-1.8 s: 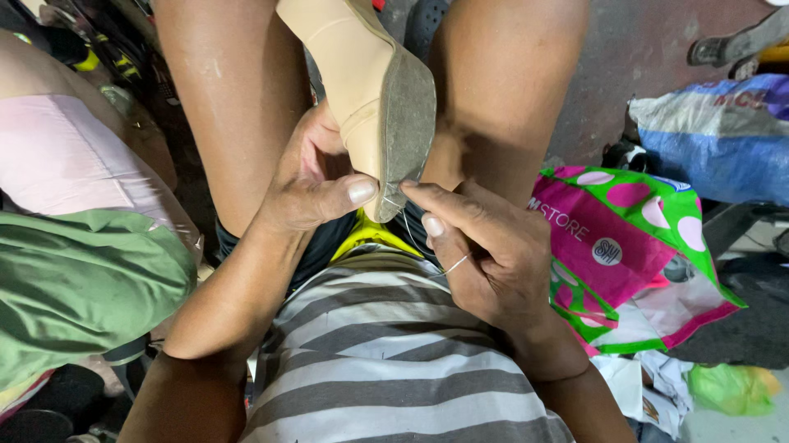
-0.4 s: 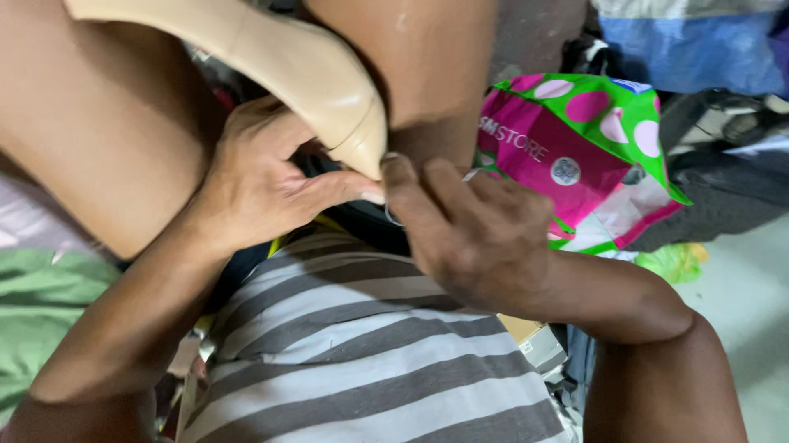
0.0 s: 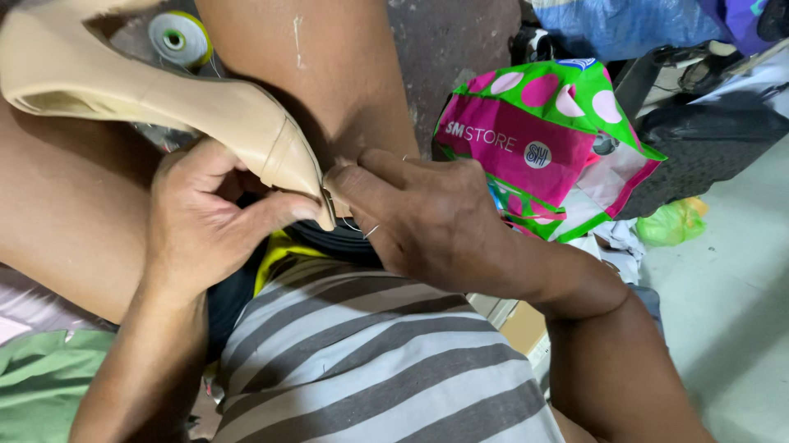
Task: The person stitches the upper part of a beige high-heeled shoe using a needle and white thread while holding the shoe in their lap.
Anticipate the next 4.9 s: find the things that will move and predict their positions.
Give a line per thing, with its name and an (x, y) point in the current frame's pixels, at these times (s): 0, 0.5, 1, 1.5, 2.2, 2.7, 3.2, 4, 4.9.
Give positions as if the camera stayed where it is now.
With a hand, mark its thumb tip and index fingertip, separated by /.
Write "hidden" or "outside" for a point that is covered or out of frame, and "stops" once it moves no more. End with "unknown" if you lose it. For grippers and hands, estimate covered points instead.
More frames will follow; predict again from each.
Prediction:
beige high-heeled shoe: (173, 105) (169, 94) (176, 101) (237, 79) (224, 88) (221, 86) (209, 102) (195, 102) (189, 87)
stitching awl needle: (338, 172) hidden hidden hidden hidden hidden hidden (359, 150) (373, 133)
white thread: (357, 229) (374, 209) (378, 200) (392, 190) (378, 204) (378, 196) (360, 209) (355, 208) (369, 195)
left hand: (316, 199)/(294, 171) (59, 193)/(33, 193) (281, 183)/(251, 138) (187, 163)/(210, 167) (251, 187)/(237, 182) (260, 122)/(267, 109) (284, 145)/(294, 152) (273, 162)/(272, 179) (267, 142)/(274, 140)
right hand: (351, 207)/(333, 173) (380, 157)/(369, 148) (379, 148)/(373, 140) (408, 134)/(390, 119) (411, 137)/(391, 121) (412, 122)/(389, 105) (399, 150)/(366, 134) (377, 157)/(374, 149) (373, 139)/(419, 146)

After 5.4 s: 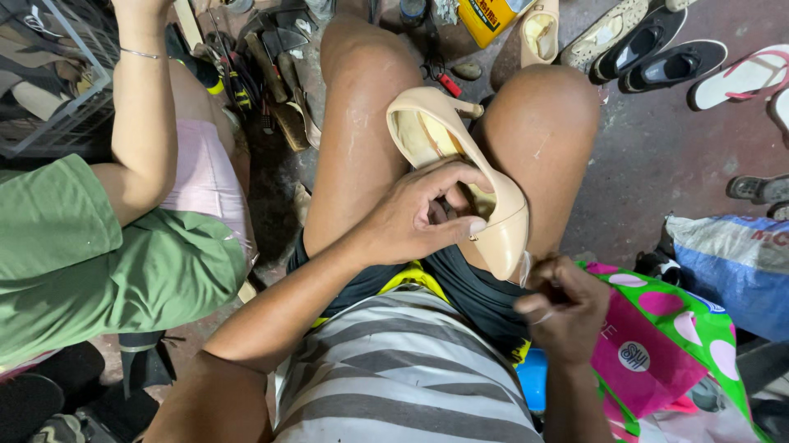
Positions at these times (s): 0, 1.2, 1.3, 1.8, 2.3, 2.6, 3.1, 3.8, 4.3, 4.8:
beige high-heeled shoe: (466, 162) (457, 170) (456, 171) (474, 192) (450, 156) (452, 151) (450, 175) (436, 174) (456, 164) (468, 172)
stitching awl needle: (538, 273) (537, 260) (535, 259) (541, 279) (547, 285) (540, 286) (569, 271) (528, 283) (548, 283) (570, 282)
white thread: (530, 289) (509, 270) (509, 272) (517, 290) (525, 311) (517, 299) (550, 291) (502, 285) (572, 286) (540, 291)
left hand: (477, 226)/(484, 193) (142, 35)/outside outside (415, 144)/(418, 104) (501, 273)/(544, 226) (510, 268)/(565, 228) (530, 268)/(525, 260) (528, 250)/(548, 225) (514, 264)/(585, 235) (530, 297)/(601, 225)
right hand: (510, 296)/(539, 293) (498, 244)/(523, 254) (499, 244)/(523, 254) (503, 262)/(529, 272) (497, 293)/(522, 277) (515, 273)/(523, 266) (552, 270)/(543, 267) (493, 266)/(510, 278) (637, 306)/(620, 302) (529, 268)/(533, 265)

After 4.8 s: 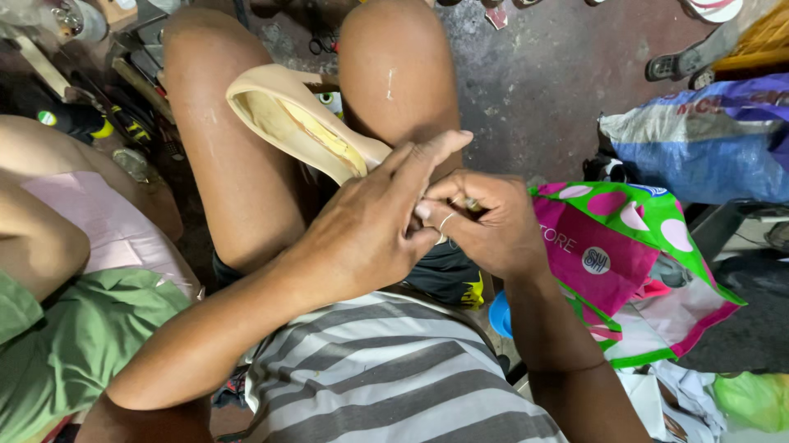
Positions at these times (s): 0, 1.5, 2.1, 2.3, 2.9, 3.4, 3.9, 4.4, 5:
beige high-heeled shoe: (308, 129) (304, 143) (293, 151) (296, 146) (360, 122) (346, 149) stops
stitching awl needle: (471, 203) hidden hidden hidden (459, 213) (470, 184) (482, 185) stops
white thread: (441, 224) hidden hidden hidden (449, 211) (461, 194) (281, 179) (266, 181) (470, 183)
left hand: (433, 234)/(463, 133) (450, 222)/(454, 110) (441, 224)/(444, 116) (452, 232)/(450, 125) (368, 196)/(376, 165) (377, 182)/(366, 193) (171, 189)/(167, 220) (382, 179)/(385, 153) (391, 182)/(384, 171)
right hand: (428, 205)/(432, 201) (475, 181)/(452, 160) (477, 196)/(458, 169) (463, 204)/(441, 176) (412, 230)/(434, 173) (431, 212)/(435, 162) (441, 206)/(447, 160) stops

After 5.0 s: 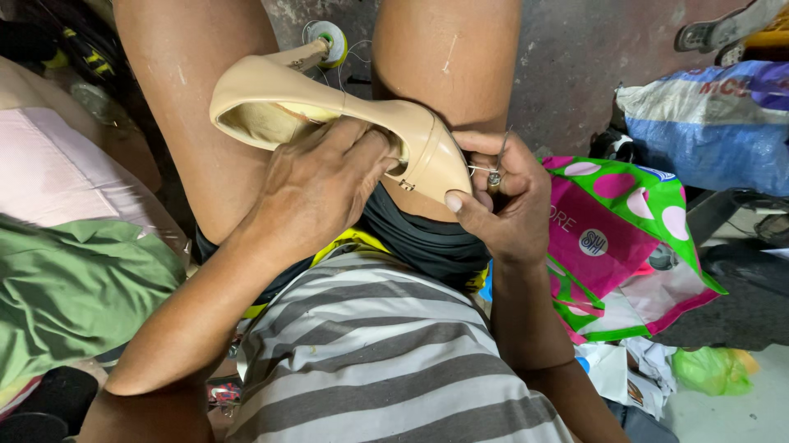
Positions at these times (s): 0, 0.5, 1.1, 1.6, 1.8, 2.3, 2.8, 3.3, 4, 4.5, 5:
beige high-heeled shoe: (343, 121) (343, 114) (378, 129) (338, 132) (336, 129) (361, 145) (360, 113) (339, 118) (342, 124) (344, 122) (309, 126)
stitching awl needle: (496, 172) (498, 190) (482, 180) (546, 182) (558, 146) (541, 150) (548, 152) (378, 215) (411, 204) (422, 196) hidden
white thread: (481, 169) (474, 171) (350, 188) (477, 198) (496, 197) (489, 184) (451, 205) (380, 224) hidden hidden hidden
left hand: (390, 163)/(382, 149) (388, 164)/(374, 147) (336, 170)/(321, 188) (380, 185)/(367, 174) (374, 189)/(354, 191) (394, 208)/(387, 190) (350, 211)/(365, 148) (328, 218)/(345, 151) (392, 213)/(385, 184) (416, 225)/(401, 186) (369, 156)/(352, 143)
right hand: (445, 195)/(461, 141) (454, 228)/(495, 130) (422, 216)/(454, 159) (522, 185)/(508, 196) (537, 186)/(516, 204) (514, 166)/(498, 182) (548, 156)/(527, 136) (408, 230)/(388, 207) (445, 222)/(423, 192) (440, 223)/(425, 190) (495, 187)/(485, 174)

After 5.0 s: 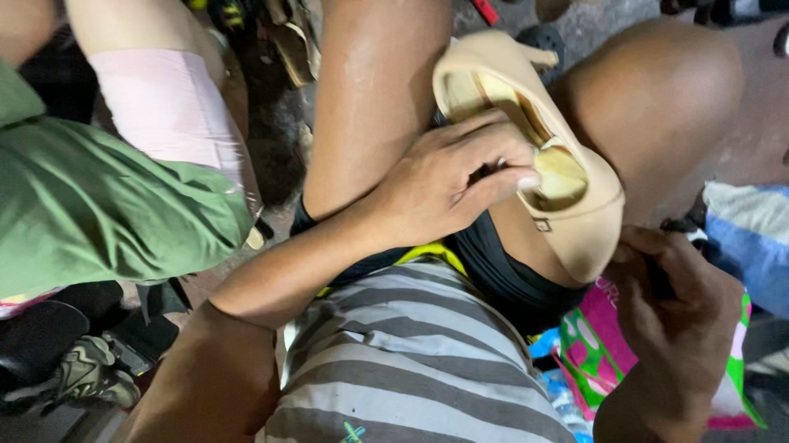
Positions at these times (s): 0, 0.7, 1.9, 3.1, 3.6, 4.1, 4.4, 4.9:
beige high-heeled shoe: (536, 148) (515, 117) (519, 146) (518, 129) (571, 124) (562, 107) (553, 102) (504, 114)
stitching awl needle: hidden hidden hidden hidden (607, 251) (648, 270) (646, 258) (641, 240)
white thread: hidden hidden hidden hidden (582, 233) (627, 230) hidden hidden
left hand: (535, 188)/(520, 170) (516, 210)/(533, 180) (550, 186)/(547, 194) (547, 191)/(547, 192) (573, 236)/(594, 202) (619, 230)/(609, 220) (624, 237)/(662, 196) (586, 262)/(675, 168)
right hand: (622, 260)/(617, 244) (606, 214)/(597, 208) (623, 242)/(610, 219) (603, 216)/(615, 226) (612, 252)/(620, 281) (577, 289)/(627, 254) (572, 249)/(580, 245) (592, 226)/(594, 215)

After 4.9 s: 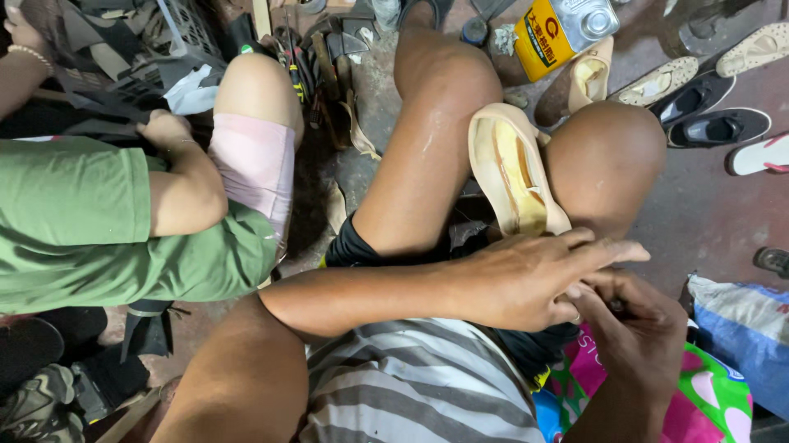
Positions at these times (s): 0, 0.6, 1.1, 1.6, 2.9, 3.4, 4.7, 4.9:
beige high-heeled shoe: (520, 185) (517, 192) (523, 193) (529, 216) (532, 206) (538, 207) (543, 195) (537, 189)
stitching awl needle: (616, 305) hidden hidden hidden (585, 315) (590, 316) (582, 310) (573, 308)
white thread: hidden hidden (574, 299) (596, 311) (587, 302) (591, 304) (586, 298) (576, 295)
left hand: (572, 314)/(642, 241) (573, 326)/(644, 250) (584, 327)/(647, 244) (506, 247)/(512, 232) (527, 255)/(530, 249) (541, 256)/(540, 259) (538, 251)/(550, 244) (531, 244)/(541, 233)
right hand: (577, 288)/(579, 280) (756, 325)/(768, 314) (587, 315)/(582, 290) (579, 313)/(614, 277) (543, 296)/(584, 267) (546, 296)/(586, 271) (538, 294)/(582, 265) (527, 293)/(571, 263)

